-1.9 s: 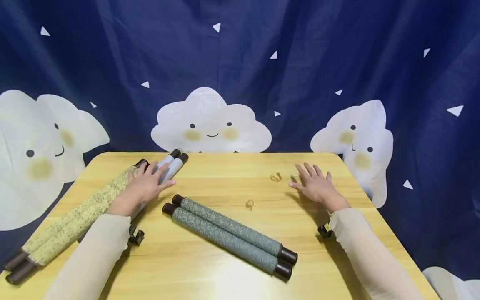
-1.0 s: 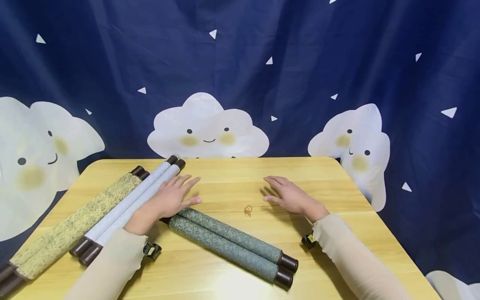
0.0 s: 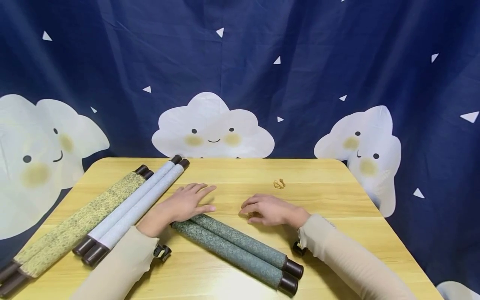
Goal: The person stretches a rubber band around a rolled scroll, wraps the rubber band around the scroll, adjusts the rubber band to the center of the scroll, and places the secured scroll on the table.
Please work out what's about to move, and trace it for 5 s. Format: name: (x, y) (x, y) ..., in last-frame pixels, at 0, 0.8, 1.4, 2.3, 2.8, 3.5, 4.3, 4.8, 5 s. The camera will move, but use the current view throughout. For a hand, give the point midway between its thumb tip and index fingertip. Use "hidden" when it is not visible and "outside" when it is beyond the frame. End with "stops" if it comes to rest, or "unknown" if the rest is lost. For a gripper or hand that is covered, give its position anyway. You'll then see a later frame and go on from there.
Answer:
yellow rubber band: hidden hidden (246, 203) (248, 197) (248, 198) (250, 193) (252, 193) (250, 206) (247, 206)
left hand: (214, 197) (231, 195) (242, 195) (249, 204) (246, 199) (242, 200) (240, 198) (248, 203) (247, 203)
right hand: (242, 219) (248, 211) (245, 202) (248, 194) (247, 198) (258, 191) (261, 190) (251, 201) (252, 202)

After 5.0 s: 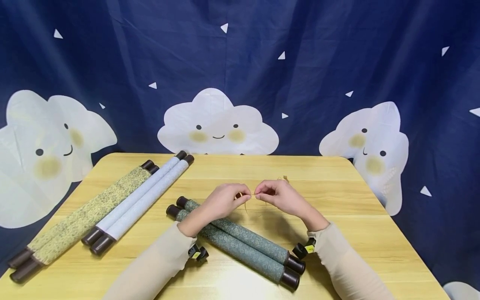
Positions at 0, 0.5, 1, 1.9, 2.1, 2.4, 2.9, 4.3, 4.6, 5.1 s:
green patterned scroll: (233, 242) (233, 242) (233, 242) (233, 242) (233, 242) (233, 242) (234, 242) (225, 215) (225, 213) (221, 209)
yellow rubber band: (250, 201) (253, 194) (258, 188) (271, 194) (277, 190) (280, 193) (277, 194) (291, 185) (290, 184) (281, 183)
left hand: (250, 198) (241, 190) (243, 197) (251, 220) (258, 234) (264, 256) (268, 263) (266, 215) (265, 209) (260, 198)
right hand: (255, 197) (265, 192) (274, 182) (276, 186) (277, 185) (278, 184) (278, 184) (291, 174) (290, 175) (283, 180)

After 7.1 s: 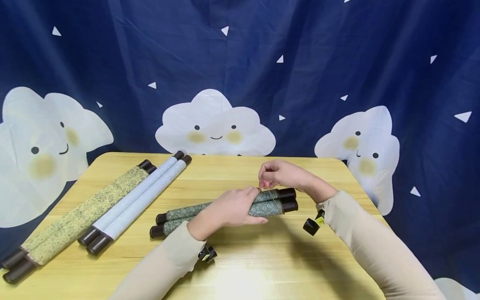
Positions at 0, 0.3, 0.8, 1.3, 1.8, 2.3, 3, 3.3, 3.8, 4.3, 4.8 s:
green patterned scroll: (223, 213) (221, 207) (216, 204) (215, 207) (218, 213) (215, 208) (214, 206) (213, 205) (217, 205) (223, 208) (221, 206)
yellow rubber band: (268, 194) (268, 196) (269, 199) (259, 217) hidden hidden hidden (273, 182) (272, 188) (274, 203) (269, 202)
left hand: (262, 207) (259, 193) (256, 186) (255, 186) (259, 201) (255, 189) (253, 184) (253, 182) (258, 191) (263, 202) (260, 203)
right hand: (260, 181) (255, 195) (268, 219) (253, 248) (249, 221) (250, 226) (288, 200) (285, 182) (275, 192) (269, 201) (268, 204)

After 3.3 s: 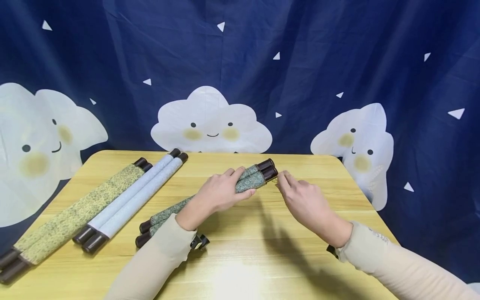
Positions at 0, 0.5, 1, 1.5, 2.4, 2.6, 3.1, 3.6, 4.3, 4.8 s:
green patterned scroll: (210, 203) (214, 202) (220, 206) (218, 203) (218, 201) (219, 202) (218, 203) (218, 207) stops
yellow rubber band: (270, 179) (269, 185) (271, 199) (266, 199) (270, 193) (271, 193) (263, 195) (263, 198) hidden hidden
left hand: (250, 179) (255, 188) (260, 199) (257, 200) (257, 195) (258, 195) (259, 197) (259, 200) (267, 201) (266, 203)
right hand: (281, 179) (271, 189) (266, 198) (265, 201) (278, 176) (278, 176) (276, 176) (271, 184) (271, 190) (271, 192)

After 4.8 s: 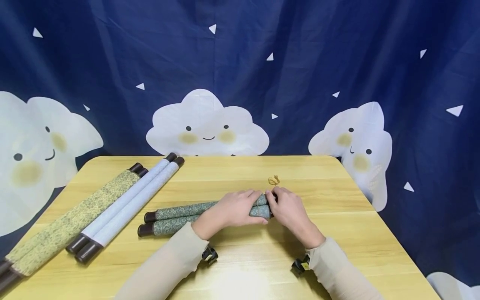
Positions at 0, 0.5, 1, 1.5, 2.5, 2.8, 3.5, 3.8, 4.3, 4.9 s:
green patterned scroll: (211, 214) (217, 210) (212, 213) (217, 211) (219, 209) (221, 208) (219, 209) (224, 206) stops
yellow rubber band: hidden (255, 203) (255, 204) (254, 204) (249, 204) (248, 203) (247, 203) stops
left hand: (264, 207) (254, 205) (263, 207) (256, 205) (252, 206) (248, 205) (255, 205) (248, 204) (249, 202) (251, 202)
right hand: (268, 195) (271, 193) (268, 194) (273, 192) (274, 192) (276, 191) (275, 191) (279, 190) stops

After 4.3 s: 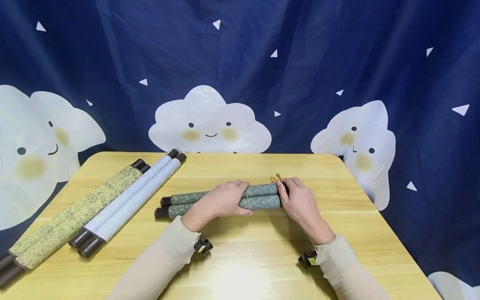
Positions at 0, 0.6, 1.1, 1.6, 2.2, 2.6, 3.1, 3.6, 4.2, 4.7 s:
green patterned scroll: (224, 202) (224, 201) (228, 200) (225, 200) (228, 200) (233, 197) stops
right hand: (278, 182) (279, 184) (281, 183) (281, 184) (282, 183) (285, 182) stops

